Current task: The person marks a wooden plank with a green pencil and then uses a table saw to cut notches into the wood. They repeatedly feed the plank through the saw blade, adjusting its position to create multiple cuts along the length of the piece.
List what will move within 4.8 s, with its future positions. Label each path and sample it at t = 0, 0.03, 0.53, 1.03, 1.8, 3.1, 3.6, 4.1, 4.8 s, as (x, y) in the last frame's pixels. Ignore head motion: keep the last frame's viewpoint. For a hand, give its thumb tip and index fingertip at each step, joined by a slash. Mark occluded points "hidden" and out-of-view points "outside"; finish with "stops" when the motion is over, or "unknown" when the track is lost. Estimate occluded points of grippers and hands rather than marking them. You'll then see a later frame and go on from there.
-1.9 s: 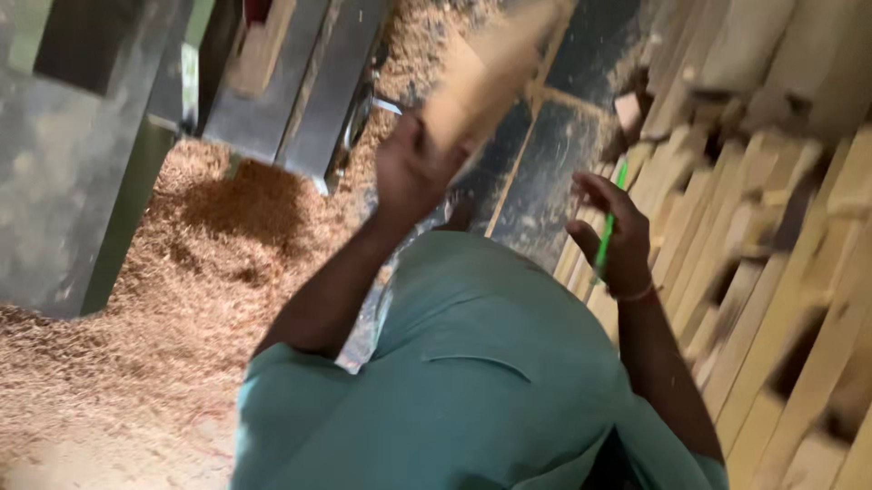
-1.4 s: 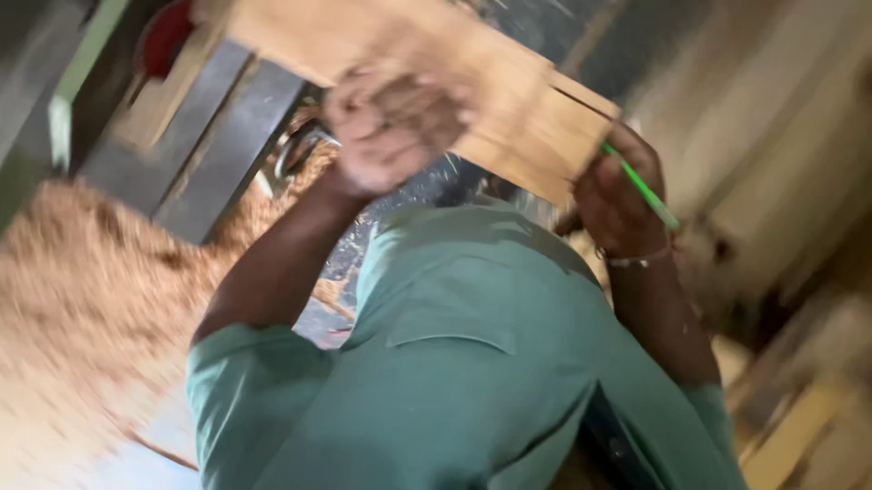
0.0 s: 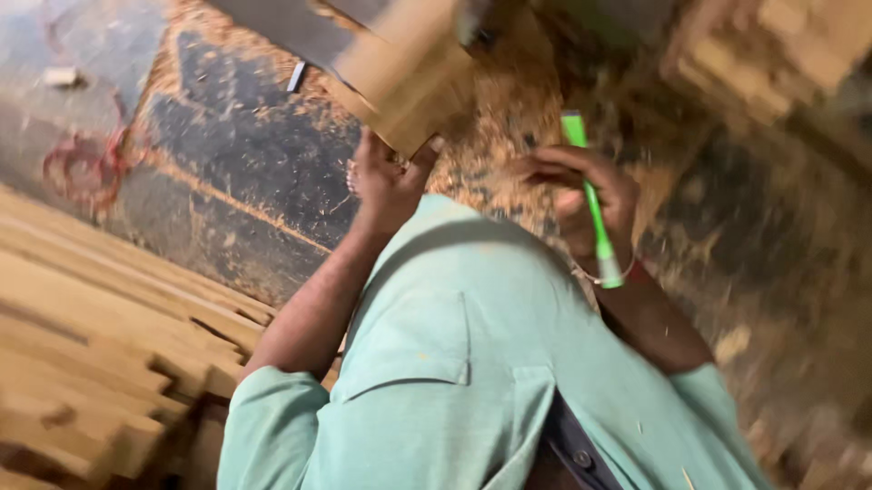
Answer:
notched wooden plank: (406, 68) (397, 80) (436, 79) outside outside outside stops
green pencil: (591, 200) (591, 188) (591, 158) outside outside hidden hidden hidden hidden
left hand: (432, 137)/(412, 102) (434, 135)/(414, 103) (443, 95)/(432, 82) (416, 4)/outside (338, 26)/(290, 13) unknown
right hand: (556, 191)/(542, 155) (551, 190)/(551, 146) (556, 142)/(550, 129) (515, 3)/(514, 5) outside (508, 122)/(516, 118) (525, 59)/(508, 70) (520, 58)/(503, 81) (490, 10)/(495, 11)

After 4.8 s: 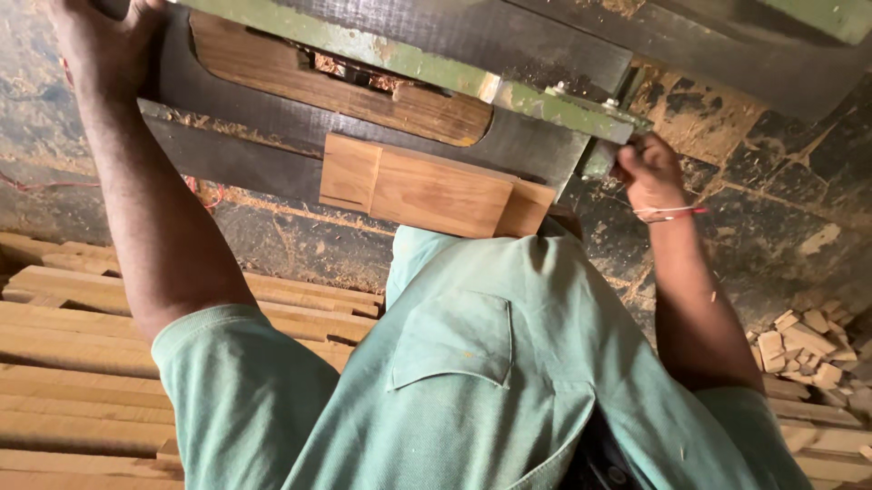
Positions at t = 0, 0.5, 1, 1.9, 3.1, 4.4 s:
notched wooden plank: (436, 189) (436, 189) (436, 189) (523, 123) (524, 119) (493, 185)
green metal saw fence: (416, 63) (430, 43) (468, 33) (468, 33) (468, 33) (522, 61)
left hand: (155, 9)/outside (154, 4)/outside (406, 227)/(315, 197) (490, 170)/(417, 131) (534, 197)/(592, 99) (580, 102)/(602, 67)
right hand: (631, 149)/(631, 128) (632, 121)/(633, 127) (575, 203)/(596, 160) (620, 135)/(665, 80) (646, 154)/(641, 157) (632, 173)/(635, 168)

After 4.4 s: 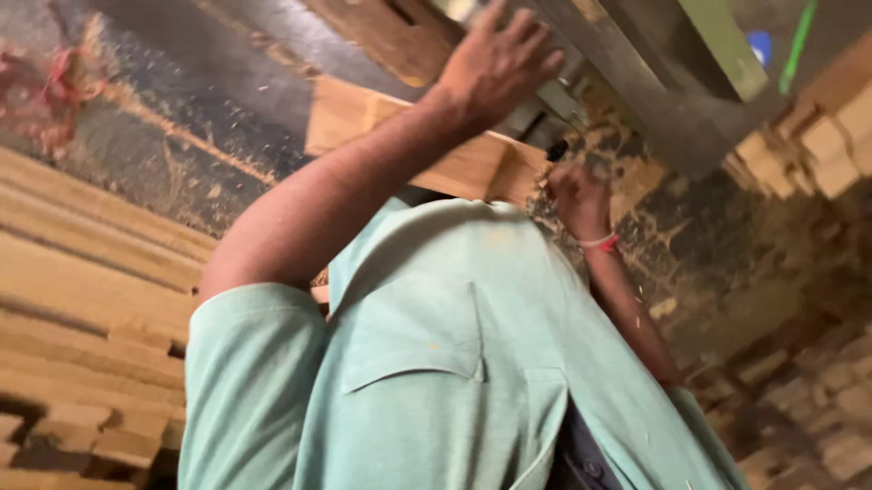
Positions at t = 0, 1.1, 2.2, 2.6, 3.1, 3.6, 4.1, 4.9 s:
notched wooden plank: (425, 143) (425, 143) (425, 143) (425, 143) (425, 143) (425, 143) (433, 141) (460, 91)
green metal saw fence: (490, 27) (462, 16) (463, 14) (457, 12) (450, 1) stops
left hand: (531, 85)/(559, 56) (529, 70)/(545, 54) (528, 69)/(545, 52) (527, 74)/(545, 56) (524, 68)/(543, 51) (516, 85)/(558, 53) (418, 188)/(381, 131) (419, 124)/(398, 64)
right hand: (554, 177)/(557, 176) (566, 145)/(556, 148) (565, 141)/(572, 118) (565, 141)/(569, 121) (558, 158)/(554, 152) (541, 164)/(548, 163) (549, 164)/(546, 145) (556, 191)/(550, 184)

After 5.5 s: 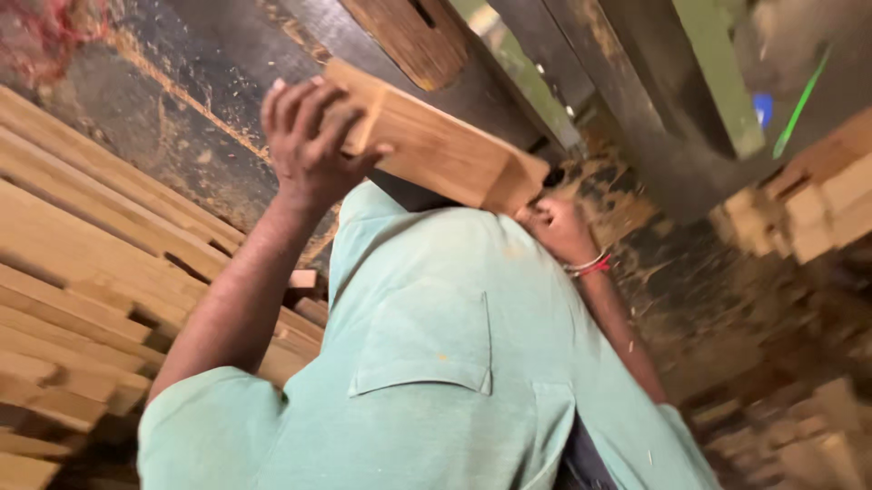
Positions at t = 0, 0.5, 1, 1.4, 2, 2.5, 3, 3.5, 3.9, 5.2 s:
green metal saw fence: (485, 24) (529, 87) (524, 86) (523, 85) (516, 82) (506, 74) (505, 70) (472, 7) outside outside
left hand: (398, 144)/(360, 97) (524, 73)/(552, 70) (522, 69)/(551, 61) (527, 76)/(548, 70) (529, 72)/(544, 68) (529, 70)/(544, 63) stops
right hand: (520, 215)/(534, 216) (532, 194)/(528, 188) (535, 169)/(543, 163) (559, 158)/(574, 137) (554, 151)/(567, 132) (553, 153)/(565, 134) (557, 151)/(567, 131) (529, 188)/(545, 164) (530, 178)/(537, 162) (578, 214)/(592, 173)

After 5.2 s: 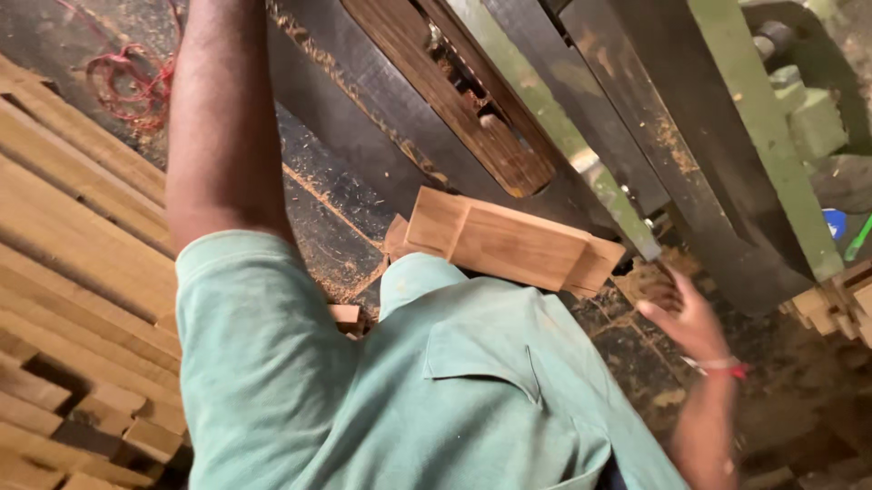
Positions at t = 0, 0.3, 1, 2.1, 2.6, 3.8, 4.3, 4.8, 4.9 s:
notched wooden plank: (512, 244) (512, 244) (512, 244) (512, 244) (512, 244) (512, 244) (512, 244) (511, 204) (514, 206)
green metal saw fence: (534, 93) (534, 93) (575, 98) (546, 66) (528, 57) (561, 123) stops
right hand: (645, 308)/(659, 267) (663, 270)/(674, 198) outside outside outside (498, 65)/(513, 75) (619, 293)/(614, 287) (587, 275)/(579, 273) (588, 272)/(581, 271)

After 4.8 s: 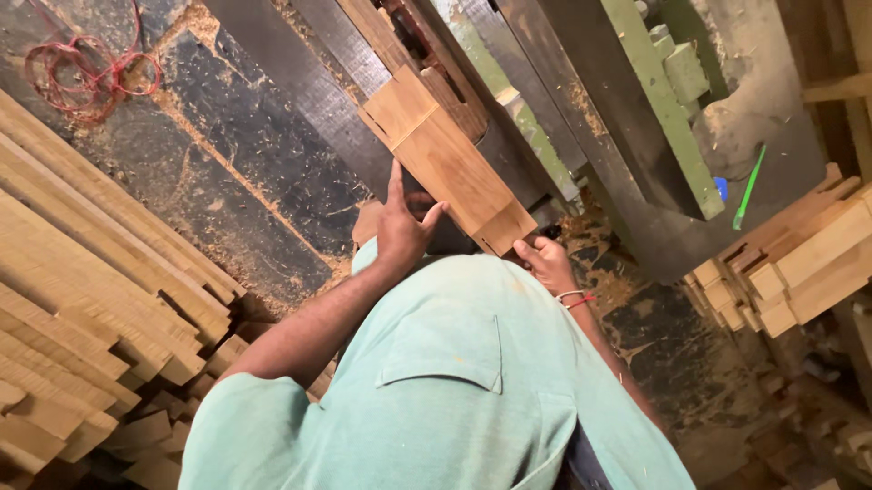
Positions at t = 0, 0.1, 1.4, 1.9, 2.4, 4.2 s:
notched wooden plank: (448, 161) (451, 164) (491, 157) (507, 187) (493, 307) (777, 340)
left hand: (445, 208)/(392, 157) (451, 211)/(394, 160) (475, 198)/(429, 138) (484, 211)/(435, 162) (483, 321)/(481, 280) (791, 350)/(771, 329)
right hand: (522, 242)/(516, 243) (523, 240)/(517, 243) (565, 252)/(562, 254) (569, 252)/(559, 254) (572, 359)/(564, 333) outside

